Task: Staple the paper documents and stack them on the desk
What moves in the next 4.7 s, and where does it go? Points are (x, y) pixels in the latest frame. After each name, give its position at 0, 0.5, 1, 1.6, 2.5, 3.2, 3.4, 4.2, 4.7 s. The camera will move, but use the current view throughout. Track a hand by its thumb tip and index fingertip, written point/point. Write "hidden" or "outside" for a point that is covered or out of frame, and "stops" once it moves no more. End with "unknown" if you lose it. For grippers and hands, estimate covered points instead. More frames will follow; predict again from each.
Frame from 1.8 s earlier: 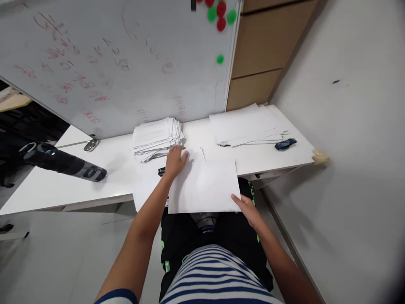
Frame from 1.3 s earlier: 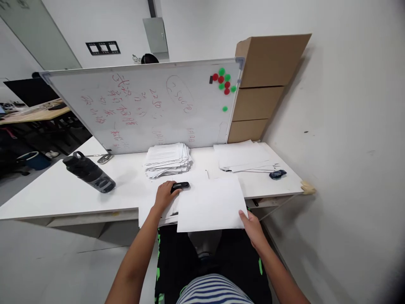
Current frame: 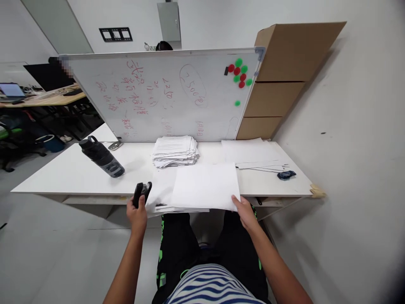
black stapler: (142, 193) (128, 221) (130, 185) (134, 173) stops
blank white paper set: (205, 187) (188, 186) (181, 186) stops
left hand: (142, 195)/(138, 196) (130, 223)/(126, 227) (132, 187)/(125, 189) (137, 174)/(129, 177) stops
right hand: (232, 194)/(228, 193) (213, 185)/(213, 180) (214, 183)/(217, 178) (231, 162)/(235, 157) (237, 162)/(234, 159) stops

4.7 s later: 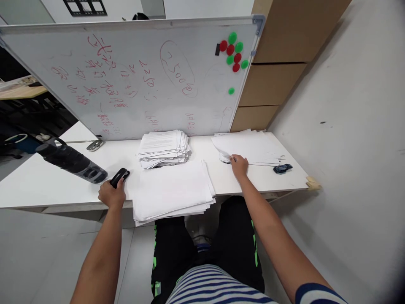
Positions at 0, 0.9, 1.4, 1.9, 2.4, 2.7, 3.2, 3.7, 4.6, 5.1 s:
black stapler: (119, 177) (117, 179) (113, 184) stops
printed paper set with black edge marks: (244, 146) (237, 151) (206, 168) (202, 188) (191, 172) (190, 182) (187, 174) (181, 169) (181, 172) (189, 200)
left hand: (123, 178)/(112, 181) (122, 179)/(113, 182) (151, 188)/(152, 173) (175, 193)/(173, 189) (154, 183)/(149, 181) (162, 181)/(156, 180) (161, 182)/(156, 172) (161, 181)/(154, 169) (159, 180)/(157, 176) (157, 200)/(155, 199)
right hand: (232, 157)/(230, 157) (221, 159)/(218, 159) (253, 168)/(251, 163) (241, 196)/(238, 191) (241, 182)/(236, 173) (221, 185)/(218, 181) (221, 179)/(219, 172) (210, 178)/(209, 170) (212, 181)/(210, 179) (220, 197)/(218, 192)

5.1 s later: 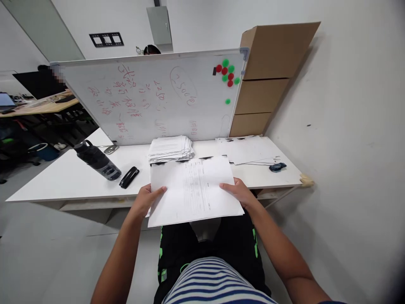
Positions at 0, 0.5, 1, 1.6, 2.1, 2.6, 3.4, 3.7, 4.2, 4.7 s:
black stapler: (129, 177) (129, 177) (131, 173) (142, 177) (170, 185) (175, 180) (177, 180) (177, 181) (179, 181) (168, 182)
printed paper set with black edge marks: (193, 190) (193, 191) (211, 197) (220, 197) (209, 208) (216, 210) (212, 209) (209, 208) (212, 205) (217, 207)
left hand: (167, 187)/(164, 188) (167, 189)/(165, 189) (136, 173)/(122, 168) (144, 179)/(138, 178) (172, 188)/(170, 183) (175, 183)/(174, 179) (178, 183)/(177, 179) (178, 186)/(177, 180) (187, 163)/(185, 169) (188, 168)/(186, 174)
right hand: (219, 184)/(218, 182) (219, 187)/(218, 184) (230, 197)/(229, 194) (241, 201)/(238, 200) (243, 213)/(240, 209) (242, 213)/(241, 211) (235, 209)/(233, 207) (232, 205)/(230, 204) (233, 199)/(232, 198) (236, 198)/(235, 196)

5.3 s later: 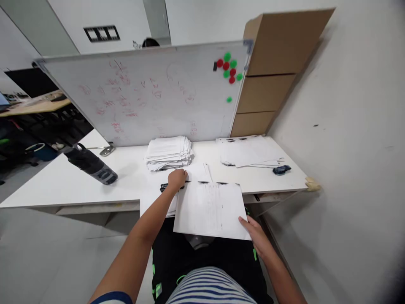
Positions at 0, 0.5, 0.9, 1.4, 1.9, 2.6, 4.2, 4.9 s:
black stapler: (165, 187) (166, 184) (175, 187) (153, 174) (129, 175) (129, 174) (128, 175) (125, 180)
printed paper set with black edge marks: (211, 209) (212, 224) (213, 225) (224, 197) (210, 192) (159, 193) stops
plain white paper set: (248, 152) (248, 152) (248, 152) (248, 152) (248, 152) (248, 152) (233, 139) (208, 203)
left hand: (186, 170)/(184, 177) (185, 169)/(183, 174) (177, 171)/(177, 173) (155, 178)/(150, 175) (131, 176)/(125, 177) (132, 176)/(125, 176) (131, 176)/(125, 176) (185, 181)/(184, 177)
right hand: (239, 216)/(236, 215) (241, 231)/(237, 228) (243, 228)/(240, 227) (260, 219)/(259, 218) (246, 212)/(245, 211) (237, 172)/(237, 169) (244, 148)/(241, 147) (237, 201)/(236, 201)

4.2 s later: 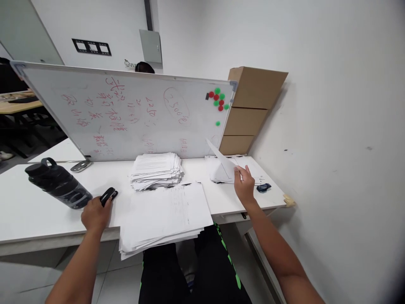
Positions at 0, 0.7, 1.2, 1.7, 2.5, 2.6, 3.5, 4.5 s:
plain white paper set: (224, 160) (201, 228) (209, 231) (218, 215) (184, 194) (177, 198) (178, 187) (201, 233)
left hand: (111, 198)/(103, 199) (179, 204)/(175, 198) (182, 211)/(176, 205) (184, 214)/(179, 212) (147, 193)/(139, 191) (145, 192)/(136, 190) (156, 199)/(150, 194) unknown
right hand: (236, 170)/(232, 168) (231, 224)/(229, 223) (246, 233)/(244, 231) (245, 239)/(245, 234) (221, 188)/(220, 184) (211, 191)/(209, 186) (206, 192)/(204, 191) (234, 244)/(231, 240)

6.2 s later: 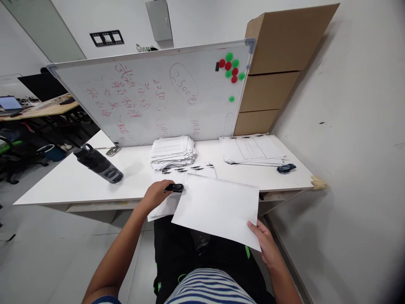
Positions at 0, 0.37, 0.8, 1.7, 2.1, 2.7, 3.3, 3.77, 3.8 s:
black stapler: (173, 187) (178, 186) (181, 185) (172, 183) (181, 184) (171, 180) (146, 179) (134, 177) (134, 178)
plain white paper set: (218, 209) (209, 212) (203, 216) (205, 215) (203, 214) (215, 201) (204, 196) (182, 187) (181, 188)
left hand: (172, 192)/(175, 185) (176, 189)/(179, 182) (185, 177)/(183, 173) (201, 174)/(199, 174) (171, 167)/(176, 163) (171, 183)/(168, 179) (150, 181)/(143, 181) (139, 178)/(131, 178) (139, 178)/(130, 177)
right hand: (247, 222)/(245, 217) (238, 221)/(234, 215) (232, 225)/(228, 219) (229, 224)/(225, 225) (231, 230)/(226, 231) (247, 220)/(241, 215) (235, 208)/(231, 205) (220, 184)/(221, 178) (222, 181)/(223, 175)

